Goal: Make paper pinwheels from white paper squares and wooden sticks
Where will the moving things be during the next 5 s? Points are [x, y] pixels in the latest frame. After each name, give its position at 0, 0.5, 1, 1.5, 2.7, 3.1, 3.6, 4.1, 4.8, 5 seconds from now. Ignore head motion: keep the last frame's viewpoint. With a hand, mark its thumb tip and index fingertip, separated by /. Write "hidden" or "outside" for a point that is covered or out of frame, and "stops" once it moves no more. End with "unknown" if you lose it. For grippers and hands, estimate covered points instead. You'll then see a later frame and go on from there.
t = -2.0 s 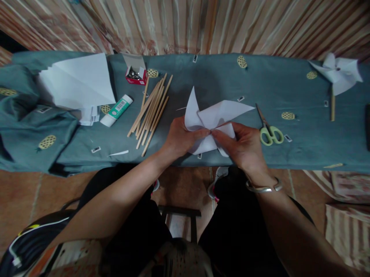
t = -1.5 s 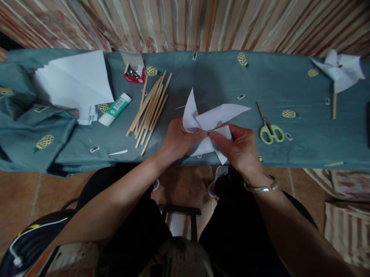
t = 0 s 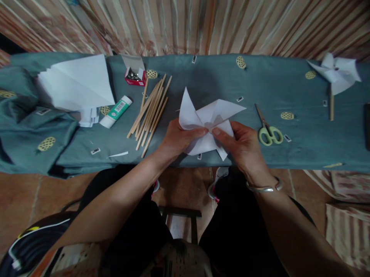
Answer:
white paper pinwheel: [209, 128] [201, 118] [201, 117] [202, 117] [187, 114] [146, 95] [27, 70] [17, 72] [28, 71] [56, 72]
left hand: [209, 131]/[203, 125] [203, 118]/[198, 114] [203, 117]/[198, 114] [205, 118]/[199, 115] [186, 116]/[181, 116] [143, 95]/[140, 94] [29, 71]/[21, 64] [16, 74]/[10, 67] [27, 75]/[21, 67] [59, 76]/[53, 70]
right hand: [211, 130]/[211, 131] [212, 133]/[215, 132] [209, 133]/[211, 133] [211, 132]/[213, 135] [228, 106]/[227, 105] [187, 116]/[189, 114] [133, 78]/[134, 80] [131, 77]/[136, 82] [130, 65]/[130, 72] [165, 81]/[167, 90]

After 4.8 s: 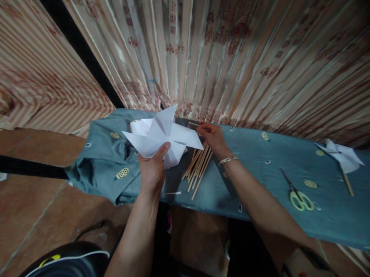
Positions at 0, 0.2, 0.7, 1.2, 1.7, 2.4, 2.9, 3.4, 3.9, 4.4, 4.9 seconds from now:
white paper pinwheel: [166, 138] [180, 141] [235, 156] [250, 161] [249, 161] [248, 162] [248, 162] [249, 164] [256, 169] stops
metal thumbtack: hidden hidden hidden [264, 183] [261, 185] [259, 186] [259, 187] [259, 182] [260, 176] stops
left hand: [171, 143]/[160, 134] [185, 145]/[175, 137] [236, 158]/[227, 152] [251, 163]/[243, 158] [250, 164]/[243, 160] [250, 165]/[243, 161] [249, 165]/[243, 161] [249, 167]/[244, 165] [257, 173]/[252, 173] [256, 175]/[251, 176] [257, 175]/[251, 177]
right hand: [198, 129]/[195, 132] [225, 146]/[222, 149] [264, 178]/[256, 176] [269, 185]/[258, 178] [264, 186]/[256, 181] [262, 188]/[255, 184] [263, 190]/[257, 190] [273, 187]/[269, 189] [264, 179]/[261, 180] [262, 178]/[260, 179] [260, 178]/[259, 179]

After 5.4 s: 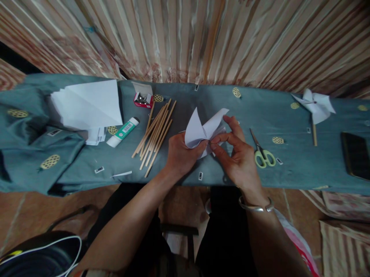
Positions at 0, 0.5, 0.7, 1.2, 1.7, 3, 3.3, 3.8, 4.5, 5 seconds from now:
white paper pinwheel: [206, 135] [206, 136] [206, 135] [206, 135] [206, 135] [212, 143] stops
metal thumbtack: [209, 141] [209, 141] [209, 142] [210, 141] [210, 140] [213, 147] stops
left hand: [206, 142]/[203, 145] [207, 142]/[203, 145] [206, 143]/[203, 145] [206, 143]/[204, 144] [210, 141]/[204, 136] [214, 147]/[208, 143] stops
right hand: [211, 145]/[211, 146] [211, 145]/[210, 145] [211, 144]/[211, 146] [212, 143]/[213, 144] [216, 143]/[225, 133] [212, 150]/[213, 144] stops

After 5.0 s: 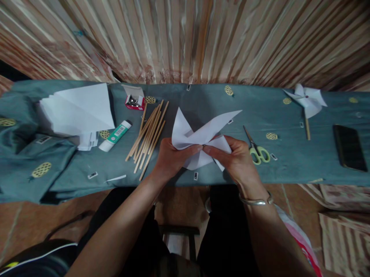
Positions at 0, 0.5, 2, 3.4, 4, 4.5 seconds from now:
white paper pinwheel: [202, 142] [201, 143] [203, 145] [214, 160] [214, 163] [205, 163]
wooden stick: [153, 151] [153, 151] [153, 151] [154, 149] [162, 146] [179, 149]
left hand: [204, 147]/[197, 145] [206, 150]/[197, 147] [202, 148]/[197, 148] [159, 138]/[163, 135] [164, 142]/[169, 138] [183, 149]/[189, 145]
right hand: [203, 150]/[204, 145] [202, 147]/[204, 149] [205, 152]/[206, 147] [220, 164]/[214, 157] [221, 166]/[215, 159] [215, 164]/[206, 157]

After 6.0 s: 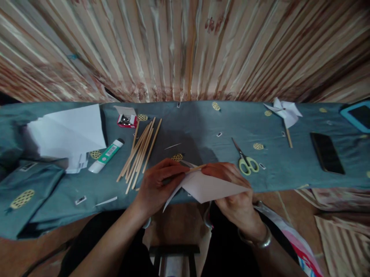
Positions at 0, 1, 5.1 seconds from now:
white paper pinwheel: [199, 182] [219, 179] hidden
wooden stick: [176, 175] [199, 181] [183, 186]
left hand: [184, 173]/[190, 172] [204, 171]/[205, 170] [191, 178]/[197, 179]
right hand: [211, 180]/[201, 173] [229, 177]/[221, 172] unknown

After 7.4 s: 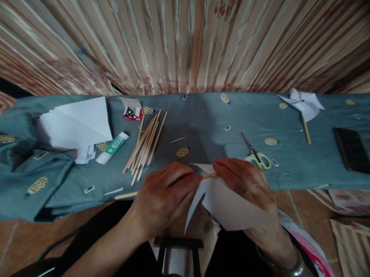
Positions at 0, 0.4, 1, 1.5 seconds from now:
white paper pinwheel: [219, 194] [209, 185] [208, 181] [208, 181]
left hand: [197, 182]/[200, 182] [199, 179]/[198, 180] [199, 181]/[201, 184] [200, 183]/[198, 192]
right hand: [229, 186]/[213, 167] [225, 182]/[213, 168] stops

